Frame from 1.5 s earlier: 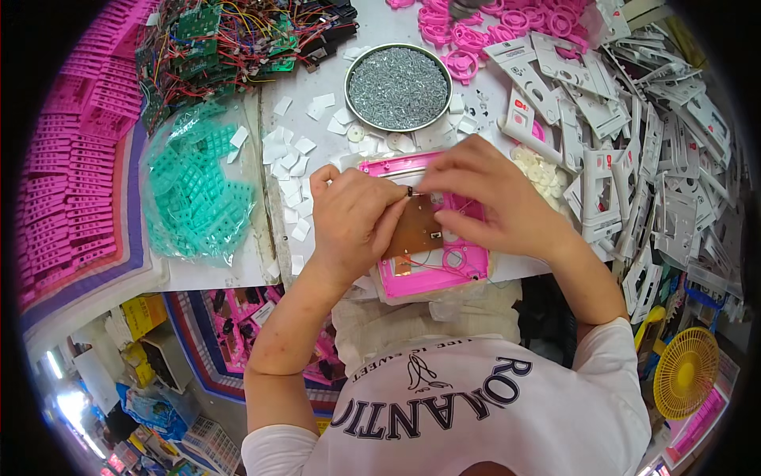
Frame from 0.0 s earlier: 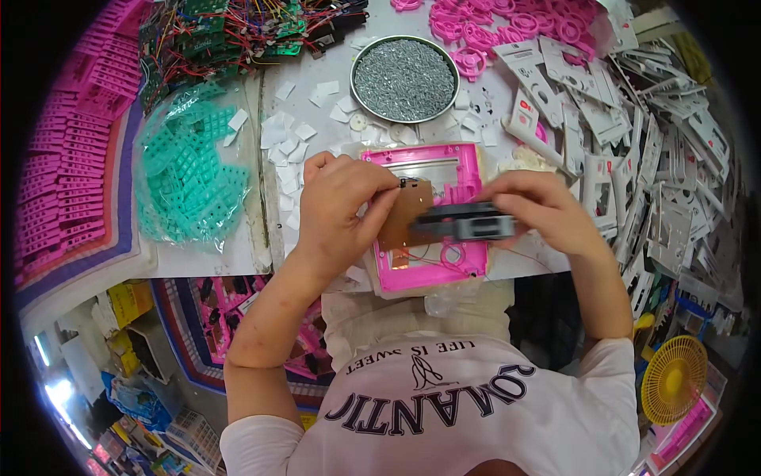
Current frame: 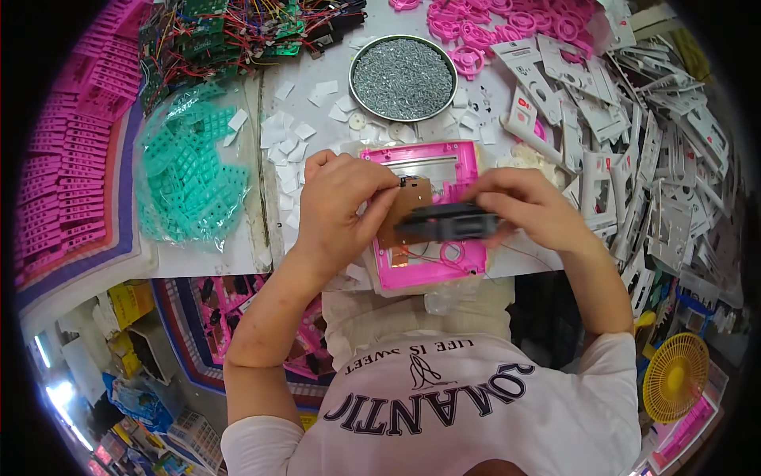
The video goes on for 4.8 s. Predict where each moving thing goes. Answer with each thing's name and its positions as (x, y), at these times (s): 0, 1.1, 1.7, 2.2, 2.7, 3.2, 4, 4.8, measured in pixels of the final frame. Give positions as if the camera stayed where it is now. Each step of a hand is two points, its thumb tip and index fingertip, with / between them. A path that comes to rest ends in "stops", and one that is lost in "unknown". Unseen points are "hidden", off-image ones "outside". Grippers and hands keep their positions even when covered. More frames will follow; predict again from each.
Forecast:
black plastic roller mechanism: (447, 224) (425, 206) (420, 214) (419, 215) (415, 218) (419, 218) (420, 212) (432, 212)
gray electric screwdriver: (479, 7) (479, 7) (479, 7) (479, 7) (479, 7) (479, 7) (479, 7) (624, 211)
left hand: (389, 189)/(391, 185) (398, 192)/(401, 186) (399, 207)/(407, 195) (412, 199)/(404, 194) (406, 202)/(400, 201) (408, 195)/(399, 194) (406, 94)/(396, 89) (429, 226)/(432, 215)
right hand: (485, 197)/(472, 191) (452, 227)/(439, 182) (452, 234)/(431, 198) (450, 230)/(438, 206) (459, 241)/(427, 202) (457, 236)/(435, 203) (482, 218)/(488, 151) (621, 277)/(621, 177)

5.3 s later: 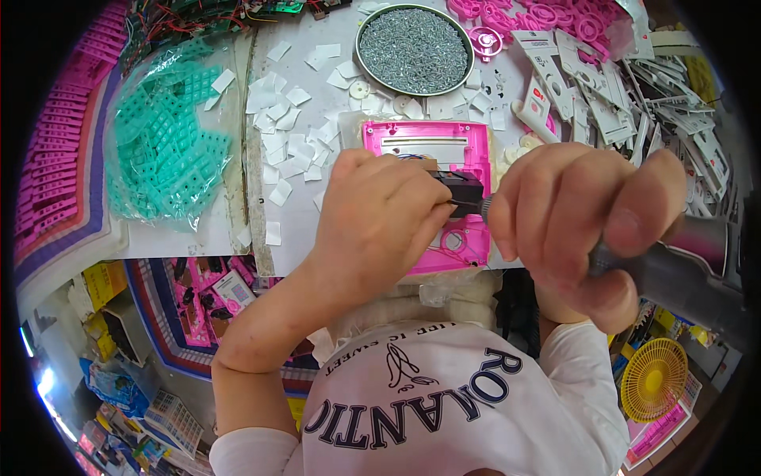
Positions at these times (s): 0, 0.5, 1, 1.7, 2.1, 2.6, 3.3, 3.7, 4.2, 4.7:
black plastic roller mechanism: (442, 193) (436, 194) (425, 195) (431, 187) (431, 144) (431, 142) (423, 138) (423, 138) (480, 130) (463, 130)
gray electric screwdriver: (654, 262) (651, 210) (620, 213) (645, 41) (645, 41) (645, 41) (657, 118) (676, 150) (674, 162) (629, 106)
left hand: (438, 219)/(435, 189) (414, 225)/(417, 185) (415, 224)/(416, 181) (417, 214)/(406, 164) (409, 202)/(399, 143) (410, 204)/(403, 142) (420, 61)/(409, 57) (452, 149)/(444, 144) (456, 163)/(455, 146) (441, 162)/(440, 135)
right hand: (624, 320)/(658, 227) (585, 215)/(579, 107) (472, 223)/(499, 152) (458, 205)/(448, 148) (442, 111)/(445, 118) (454, 163)/(447, 130) unknown

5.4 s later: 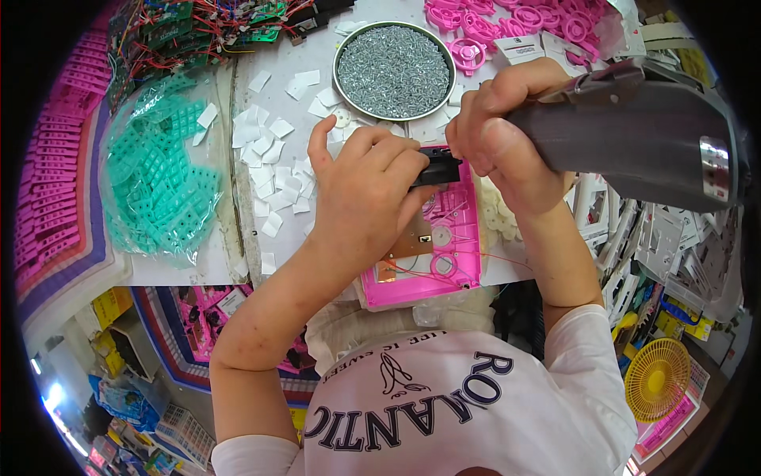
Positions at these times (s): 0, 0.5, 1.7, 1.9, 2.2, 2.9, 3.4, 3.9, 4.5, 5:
black plastic roller mechanism: (430, 168) (448, 178) hidden hidden hidden hidden hidden hidden hidden hidden
gray electric screwdriver: (618, 133) (613, 80) outside stops
pink ring-shaped knob: hidden hidden (430, 189) (442, 235) (439, 230) (438, 228) (437, 233) (437, 233) (437, 233) hidden
pink plastic panel with keypad holes: hidden hidden hidden hidden hidden hidden hidden hidden (347, 207) (422, 204)
white printed faceplate: hidden hidden hidden hidden hidden hidden hidden hidden (651, 80) (400, 219)
left hand: (424, 191)/(425, 161) (426, 191)/(423, 166) (407, 171)/(404, 143) (425, 238)/(417, 218) (428, 274)/(429, 238) (288, 220)/(286, 169) (113, 75)/(101, 85) unknown
right hand: (492, 133)/(501, 99) (510, 84)/(469, 34) (453, 200)/(434, 142) (458, 228)/(461, 207) (447, 220)/(453, 212) (445, 253)/(442, 242) (477, 274)/(483, 257) (585, 208)/(589, 198) (651, 120)/(655, 91) (464, 245)/(487, 146)

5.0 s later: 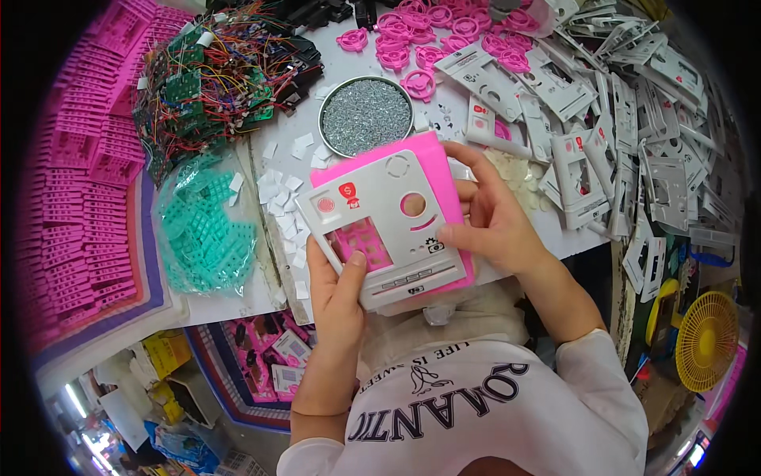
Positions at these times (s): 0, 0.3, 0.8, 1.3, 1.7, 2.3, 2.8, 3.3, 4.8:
pink plastic panel with keypad holes: (395, 217) (390, 216) (399, 218) (398, 214) (372, 190) (342, 215) (357, 217) (378, 226) (403, 237)
white printed faceplate: (380, 232) (365, 231) (387, 239) (392, 234) (369, 206) (346, 241) (356, 236) (377, 241) hidden
left hand: (353, 252)/(321, 209) (369, 262)/(275, 212) (390, 264)/(312, 210) (401, 252)/(316, 207) (385, 227)/(290, 181) (266, 230)/(263, 209) (286, 247)/(309, 244) (273, 193)/(318, 194) (412, 284)/(425, 255)
right hand: (432, 240)/(437, 156) (428, 214)/(416, 185) (435, 191)/(410, 187) (446, 184)/(417, 183) (424, 206)/(408, 164) (407, 263)/(397, 246) (424, 258)/(410, 246) (439, 265)/(427, 252) (457, 256)/(428, 201)

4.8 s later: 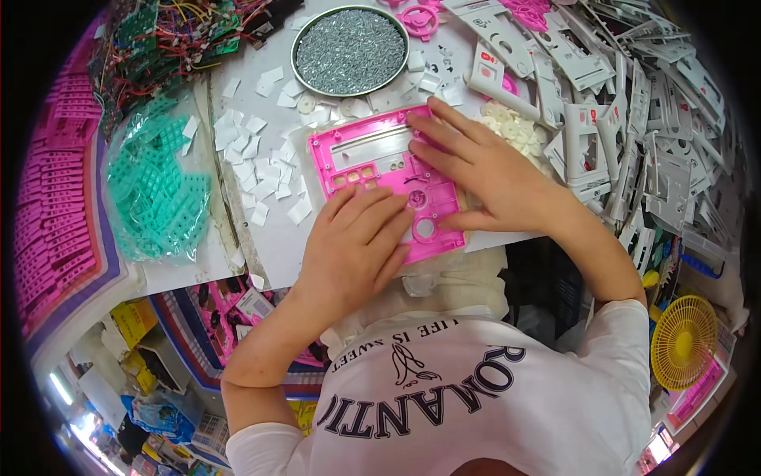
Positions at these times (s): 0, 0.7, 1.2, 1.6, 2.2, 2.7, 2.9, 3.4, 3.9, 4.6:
gray electric screwdriver: outside outside outside outside outside outside (610, 23) (632, 228) (622, 214) (568, 136)
small white plastic disc: hidden hidden (435, 232) (423, 235) (417, 198) (420, 197) (420, 197) (420, 197) (420, 197) hidden
left hand: (394, 246)/(412, 213) (397, 246)/(412, 219) (432, 263)/(416, 262) (421, 254)/(414, 240) (400, 234)/(395, 203) (352, 59)/(340, 59) (354, 53)/(338, 59) (420, 229)/(417, 220) (422, 231)/(416, 205) (415, 237)/(424, 210)
right hand: (448, 217)/(421, 150) (480, 130)/(484, 114) (447, 245)/(438, 221) (437, 233)/(436, 220) (431, 188)/(433, 171) unknown

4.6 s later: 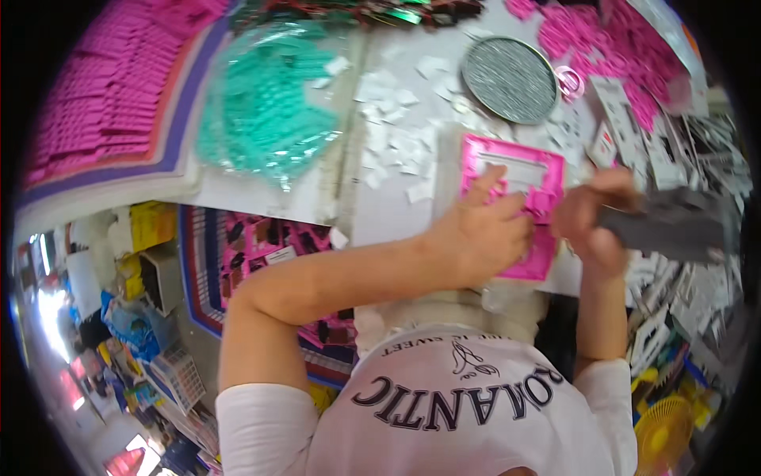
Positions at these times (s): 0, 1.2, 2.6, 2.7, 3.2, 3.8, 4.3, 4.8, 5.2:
gray electric screwdriver: (666, 226) (738, 184) stops
teal rubber keypad: hidden (505, 300) (479, 192) (475, 196) (490, 210) stops
green and brown circuit board with wires: hidden hidden hidden hidden hidden outside (484, 106) (530, 173) (464, 167)
left hand: (500, 260)/(518, 240) (467, 281)/(497, 268) outside outside outside outside (471, 188)/(477, 166) (455, 243)/(445, 215) (423, 174)/(431, 152)
right hand: (594, 244)/(591, 182) (510, 256)/(483, 223) (465, 292)/(473, 212) (466, 288)/(470, 214) (489, 289)/(489, 242) (503, 259)/(502, 233) (520, 94)/(479, 80) (553, 181)/(525, 153) (532, 196)/(520, 161)

